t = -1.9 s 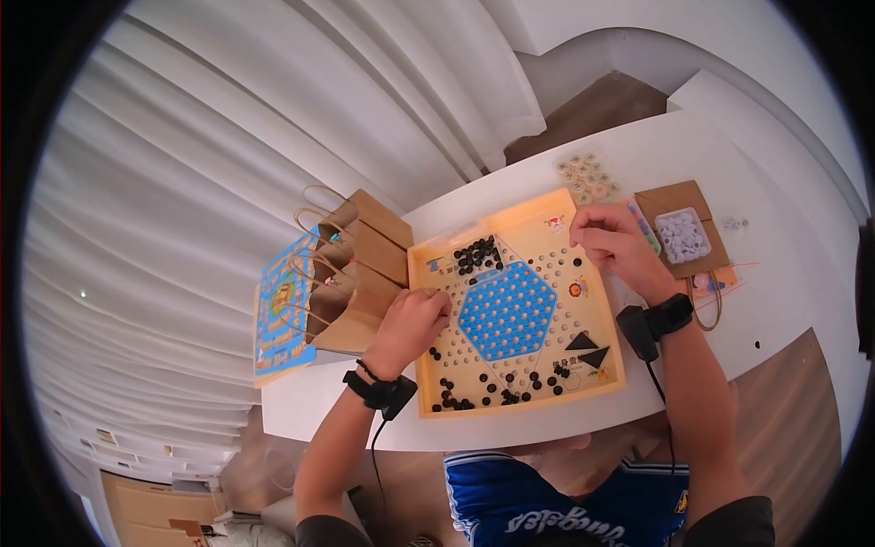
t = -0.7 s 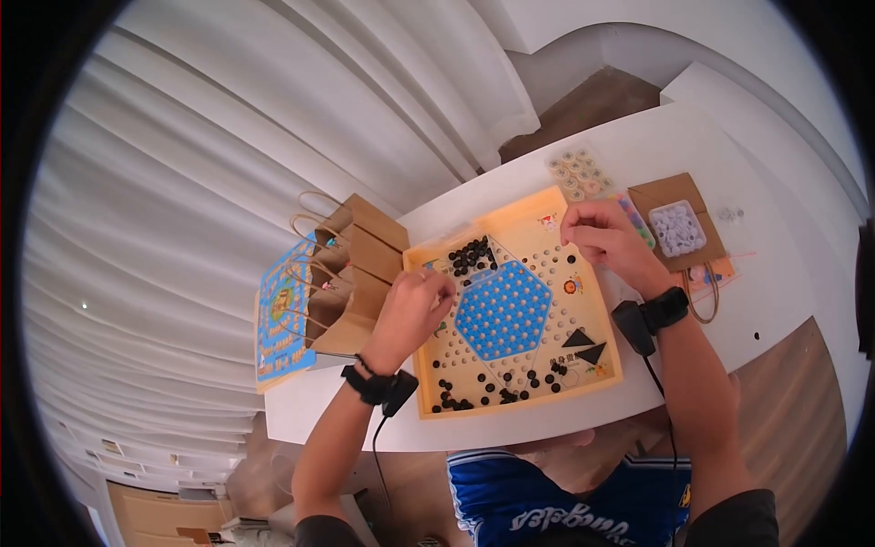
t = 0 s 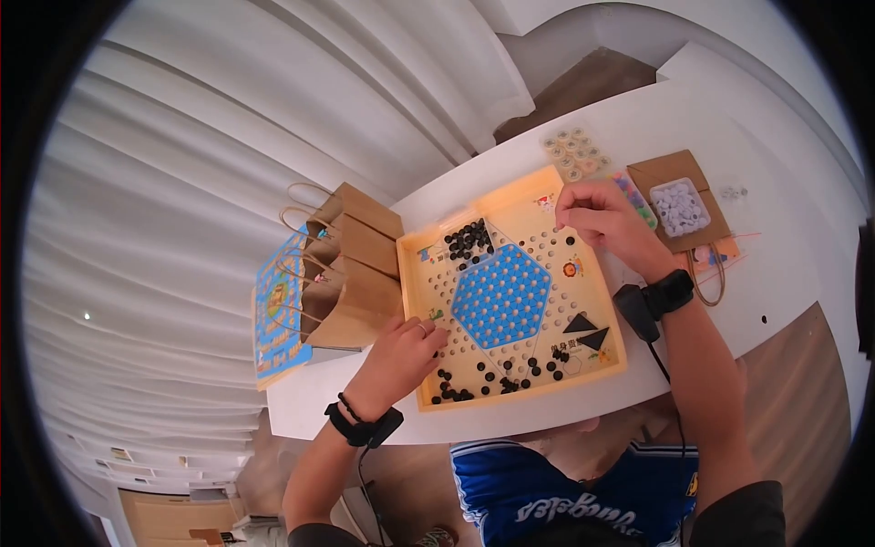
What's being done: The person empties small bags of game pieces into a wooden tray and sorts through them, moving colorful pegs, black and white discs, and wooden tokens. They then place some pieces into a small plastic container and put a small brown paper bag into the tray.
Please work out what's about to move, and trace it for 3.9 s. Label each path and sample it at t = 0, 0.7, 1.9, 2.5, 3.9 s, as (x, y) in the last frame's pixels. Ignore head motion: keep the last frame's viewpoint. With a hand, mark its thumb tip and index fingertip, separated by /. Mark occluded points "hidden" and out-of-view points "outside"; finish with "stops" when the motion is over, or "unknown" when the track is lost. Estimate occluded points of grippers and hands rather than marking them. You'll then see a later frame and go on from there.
left hand: (436, 357)/(439, 346) (441, 378)/(445, 370) (450, 383)/(453, 371) (463, 318)/(465, 308) (487, 378)/(491, 365)

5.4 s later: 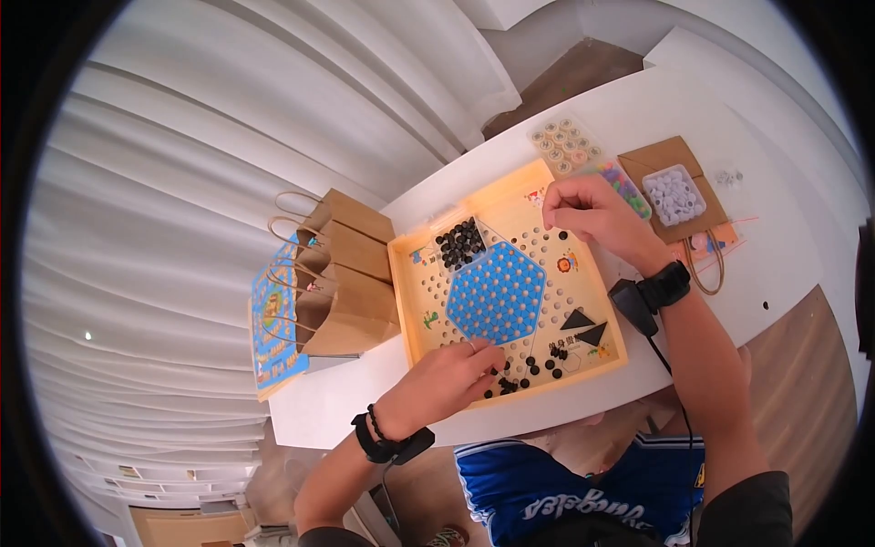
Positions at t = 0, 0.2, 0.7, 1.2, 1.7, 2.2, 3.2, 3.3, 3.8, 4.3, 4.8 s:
black game disc: hidden hidden (487, 358) (485, 346) (492, 339) (480, 329) (480, 329) (480, 329) (480, 329) (480, 329) (485, 336)
left hand: (492, 379)/(493, 367) (498, 386)/(502, 372) (484, 368)/(493, 355) (485, 355)/(488, 344) (490, 346)/(492, 335) (473, 331)/(476, 322) (417, 298)/(419, 294) (418, 300)/(420, 299) (395, 313)/(409, 315) (398, 315)/(406, 319) (406, 315)/(413, 317)
right hand: (550, 218)/(553, 230) (550, 218)/(552, 229) (550, 220)/(552, 230) (550, 219)/(552, 230) (550, 220)/(552, 230) (551, 220)/(553, 231) (550, 220)/(553, 229) (548, 221)/(553, 231) (539, 230)/(535, 228) (513, 289)/(510, 284) (471, 344)/(468, 339)

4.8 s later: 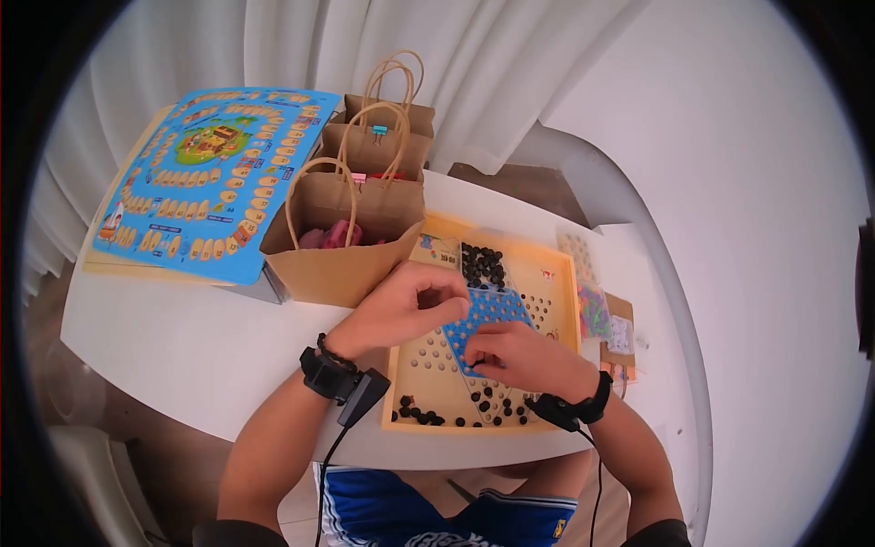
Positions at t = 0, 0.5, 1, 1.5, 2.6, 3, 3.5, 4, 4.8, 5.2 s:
right hand: (479, 368)/(476, 361) (495, 388)/(489, 369) (490, 397)/(484, 390) (514, 282)/(510, 266) (489, 362)/(483, 347) (485, 334)/(475, 311) (430, 417)/(411, 409) (482, 344)/(478, 332) (446, 380)/(444, 369) (487, 330)/(483, 318)

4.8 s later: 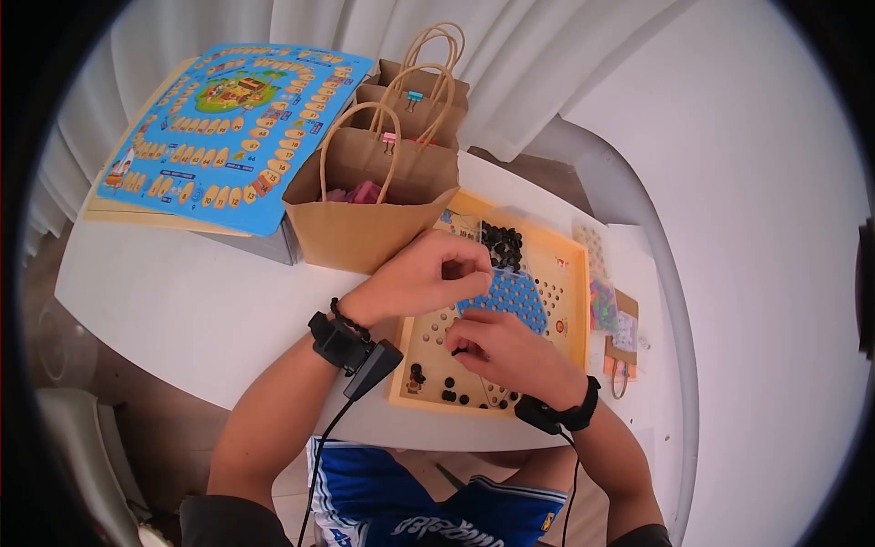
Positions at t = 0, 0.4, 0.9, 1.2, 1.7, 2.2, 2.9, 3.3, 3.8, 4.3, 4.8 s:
right hand: (458, 358)/(457, 346) (503, 310)/(501, 297) (425, 389)/(416, 362) (436, 368)/(429, 355) (522, 270)/(519, 250) (454, 395)/(449, 374) (488, 347)/(481, 335) (527, 257)/(521, 240) (535, 268)/(526, 252) (515, 400)/(512, 383) (520, 366)/(517, 361)

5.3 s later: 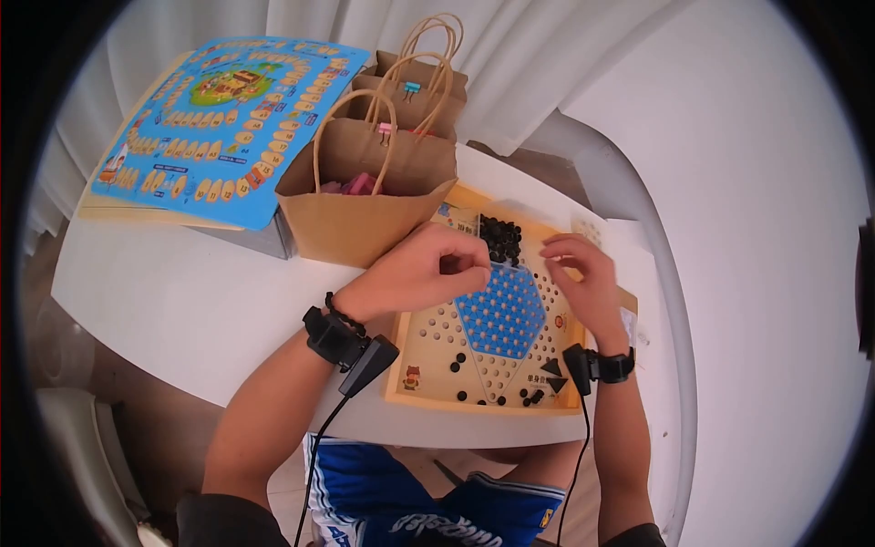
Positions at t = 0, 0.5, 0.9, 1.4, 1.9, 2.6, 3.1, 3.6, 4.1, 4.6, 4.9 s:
left hand: (478, 282)/(474, 287) (481, 286)/(477, 289) (479, 299)/(485, 300) (478, 371)/(498, 355) (476, 363)/(483, 358) (499, 365)/(512, 350) (486, 398)/(494, 390) (520, 407)/(524, 399) (510, 397)/(516, 387) (521, 402)/(522, 396) (520, 364)/(528, 359)
right hand: (548, 263)/(543, 252) (611, 287)/(604, 286) (611, 291)/(605, 289) (608, 297)/(604, 294) stops

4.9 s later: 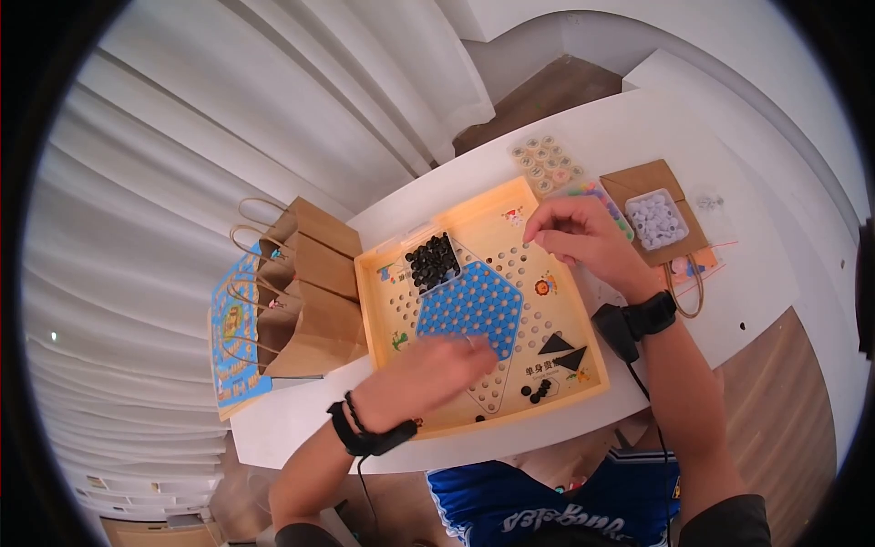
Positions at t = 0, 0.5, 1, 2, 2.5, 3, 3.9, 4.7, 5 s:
left hand: (474, 376)/(480, 368) (455, 308)/(461, 293) (527, 401)/(543, 385) (418, 279)/(422, 261) (489, 357)/(493, 341) (517, 390)/(522, 381) (431, 282)/(440, 272) (537, 399)/(545, 386) (533, 373)/(542, 359)

